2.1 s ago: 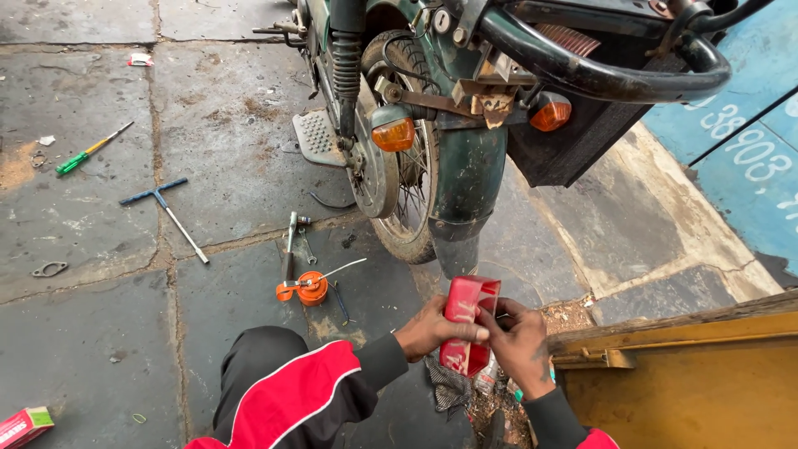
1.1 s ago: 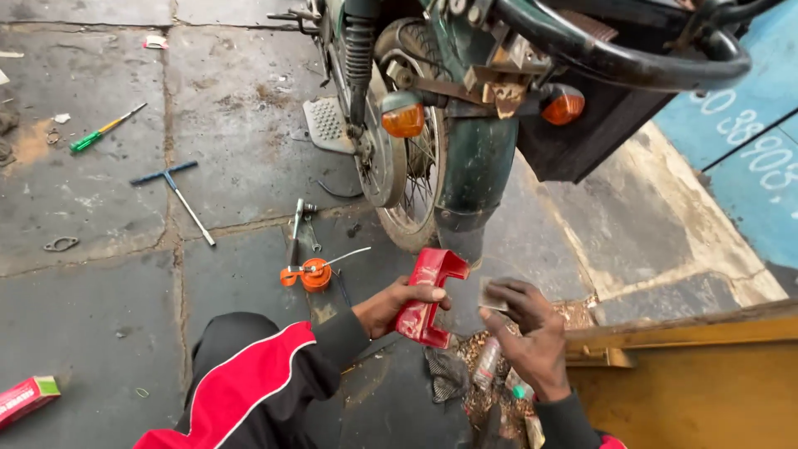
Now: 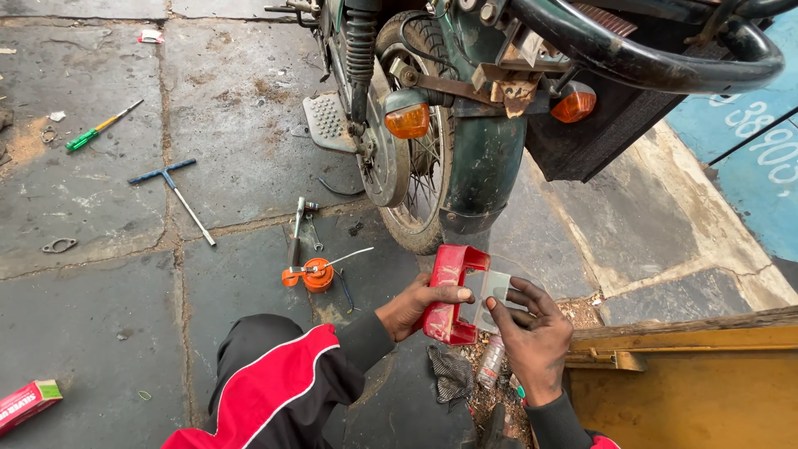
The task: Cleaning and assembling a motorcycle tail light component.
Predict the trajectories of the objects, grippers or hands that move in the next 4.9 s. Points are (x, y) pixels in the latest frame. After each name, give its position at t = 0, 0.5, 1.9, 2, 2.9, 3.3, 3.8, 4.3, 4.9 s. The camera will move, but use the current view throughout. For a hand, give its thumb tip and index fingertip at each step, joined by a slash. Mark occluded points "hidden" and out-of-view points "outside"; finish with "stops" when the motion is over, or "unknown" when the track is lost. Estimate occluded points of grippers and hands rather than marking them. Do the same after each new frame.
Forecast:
red tail light cover: (453, 293) (457, 296) (464, 303) (465, 302) (461, 302) (464, 293) (467, 297) (467, 303) (463, 295)
clear plastic lens insert: (493, 301) (491, 301) (489, 294) (490, 294) (481, 292) (489, 287) (497, 298) (492, 296) (490, 284)
left hand: (461, 294)/(470, 287) (465, 299)/(464, 284) (461, 338)/(487, 268) (461, 334)/(485, 264) (463, 336)/(481, 282) (466, 333)/(488, 267) (460, 350)/(468, 276) (473, 347)/(492, 291) (466, 325)/(486, 292)
right hand: (494, 303)/(513, 281) (492, 303)/(513, 281) (493, 311)/(501, 302) (493, 312)/(499, 302) (487, 320)/(481, 301) (484, 321)/(491, 301) (494, 314)/(500, 302) (488, 315)/(488, 307) (491, 316)/(487, 301)

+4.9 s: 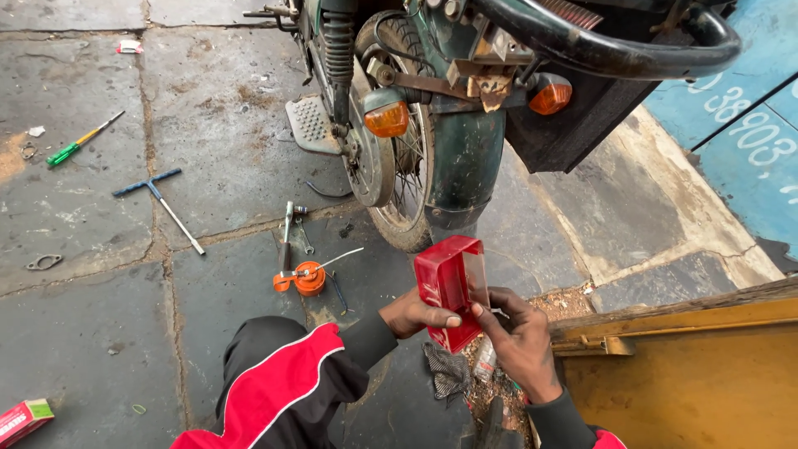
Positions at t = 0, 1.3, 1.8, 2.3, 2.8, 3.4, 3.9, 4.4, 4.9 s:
red tail light cover: (449, 292) (439, 293) (471, 280) (477, 297) (470, 298) (478, 295) (468, 294) (464, 294) (475, 295)
clear plastic lens insert: (475, 279) (464, 283) (503, 281) (478, 299) (473, 302) (476, 300) (470, 297) (466, 295) (479, 278)
left hand: (452, 321)/(472, 287) (436, 316)/(460, 292) (455, 307)/(458, 243) (470, 321)/(468, 271) (467, 328)/(455, 274) (479, 311)/(464, 267) (461, 288)/(457, 277) (455, 284)/(456, 276) (456, 273)/(450, 276)
right hand: (477, 311)/(473, 297) (476, 307)/(460, 304) (505, 300)/(511, 284) (506, 307)/(520, 298) (494, 314)/(501, 271) (496, 303)/(505, 282) (471, 312)/(497, 271) (475, 311)/(499, 276) (504, 289)/(503, 271)

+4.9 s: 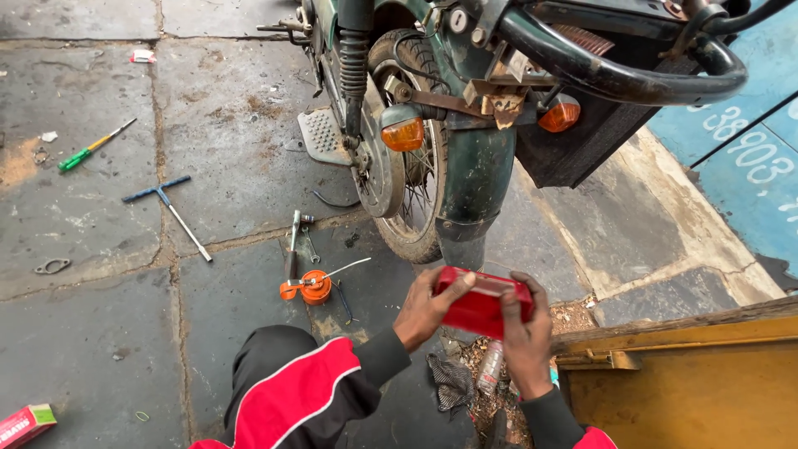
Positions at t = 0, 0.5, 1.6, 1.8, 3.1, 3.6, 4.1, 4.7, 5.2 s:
red tail light cover: (483, 303) (480, 303) (466, 307) (462, 299) (460, 297) (463, 302) (460, 300) (471, 300) (469, 301)
clear plastic lens insert: (487, 287) (493, 280) (496, 286) (492, 284) (481, 283) (483, 290) (485, 285) (499, 299) (502, 308)
left hand: (464, 282)/(458, 284) (457, 291)/(474, 266) (473, 371)/(494, 311) (469, 359)/(490, 302) (478, 335)/(478, 290) (479, 340)/(475, 288) (469, 340)/(474, 286) (477, 350)/(490, 287) (468, 345)/(490, 288)
right hand: (513, 297)/(511, 280) (526, 291)/(502, 289) (523, 306)/(509, 306) (516, 308)/(501, 309) (498, 303)/(490, 298) (494, 310)/(491, 307) (496, 313)/(491, 305) (507, 311)/(502, 300) (506, 312)/(506, 301)

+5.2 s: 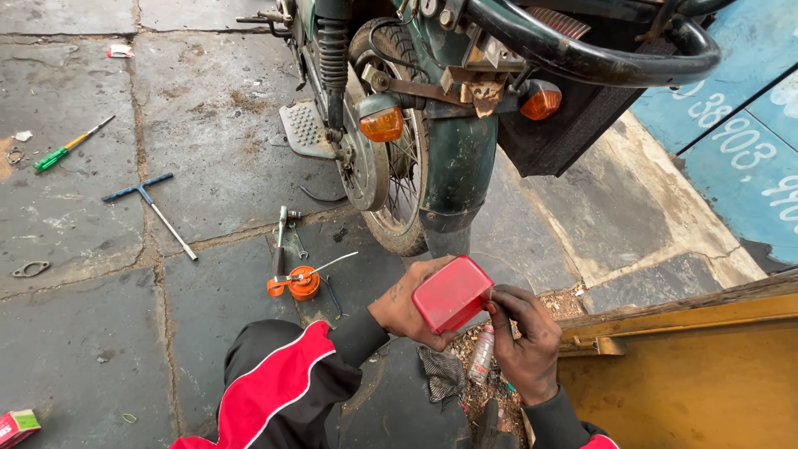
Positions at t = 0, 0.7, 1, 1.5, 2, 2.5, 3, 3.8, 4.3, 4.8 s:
red tail light cover: (453, 294) (454, 283) (445, 270) (458, 283) stops
clear plastic lens insert: (486, 301) (478, 278) (501, 279) (514, 286) (501, 287) (496, 284) (501, 286) (493, 284) (497, 279) (489, 279)
left hand: (452, 339)/(473, 281) (449, 321)/(456, 267) (456, 306)/(459, 271) (449, 328)/(471, 268) (454, 319)/(470, 271) (454, 319)/(469, 273) (446, 336)/(458, 273) (459, 326)/(472, 268) (459, 313)/(476, 278) (460, 316)/(476, 280)
right hand: (490, 305)/(490, 293) (480, 306)/(479, 288) (502, 293)/(504, 287) (529, 315)/(531, 279) (504, 299)/(523, 286) (499, 298)/(514, 285) (500, 304)/(521, 296) (495, 302)/(509, 289) (498, 295)/(514, 280) (493, 299)/(506, 282)

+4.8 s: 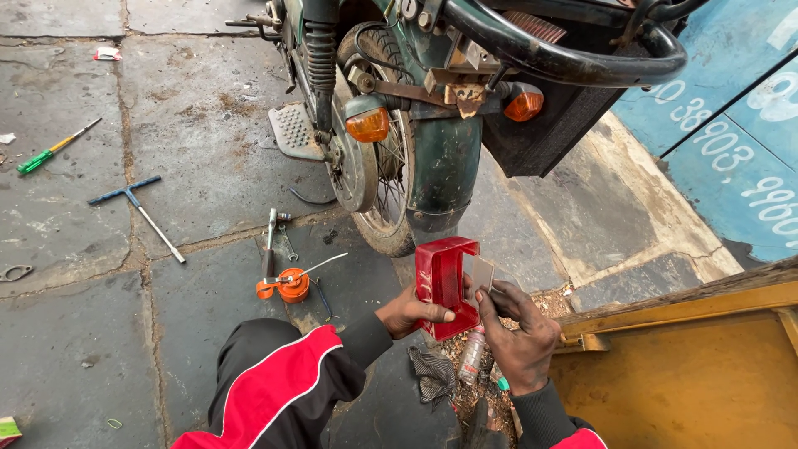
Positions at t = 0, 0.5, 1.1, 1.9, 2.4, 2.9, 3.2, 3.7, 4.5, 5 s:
red tail light cover: (445, 286) (451, 293) (452, 296) (459, 297) (448, 297) (435, 285) (433, 286) (419, 276) stops
clear plastic lens insert: (479, 281) (476, 281) (477, 285) (486, 287) (470, 279) (454, 272) (452, 274) (443, 264) (410, 270) (417, 272)
left hand: (450, 317)/(467, 282) (446, 324)/(460, 275) (456, 331)/(467, 291) (466, 334)/(473, 293) (455, 336)/(459, 288) (447, 312)/(449, 273) (442, 321)/(446, 279) (416, 308)/(427, 280) (417, 298)/(406, 244) (416, 294)/(400, 246)
right hand: (483, 300)/(496, 283) (478, 302)/(489, 284) (482, 298)/(492, 285) (474, 277)/(480, 274) (460, 271)/(461, 267) (465, 292)/(463, 284) (457, 294)/(460, 290) (437, 284)/(440, 280) (430, 272)/(442, 249) (428, 287)/(441, 249)

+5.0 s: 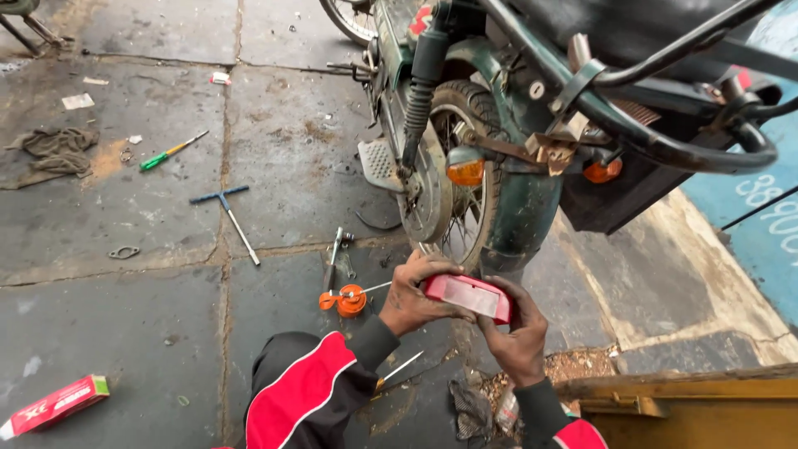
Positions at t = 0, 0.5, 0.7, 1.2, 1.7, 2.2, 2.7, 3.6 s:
red tail light cover: (468, 297) (437, 310) (424, 313) (426, 314) (454, 299) (463, 300) (455, 297) (446, 292)
clear plastic lens insert: (470, 297) (436, 292) (423, 295) (433, 305) (460, 294) (470, 293) (459, 286) (447, 282)
left hand: (469, 318)/(458, 270) (438, 306)/(421, 281) (425, 307)/(407, 282) (414, 311)/(404, 276) (444, 304)/(428, 255) (457, 297)/(440, 261) (460, 302)/(435, 261) (457, 297)/(419, 264)
right hand: (478, 312)/(495, 277) (453, 300)/(458, 286) (440, 305)/(447, 294) (425, 316)/(442, 290) (450, 303)/(477, 273) (464, 301)/(484, 291) (469, 298)/(484, 269) (466, 293)/(474, 271)

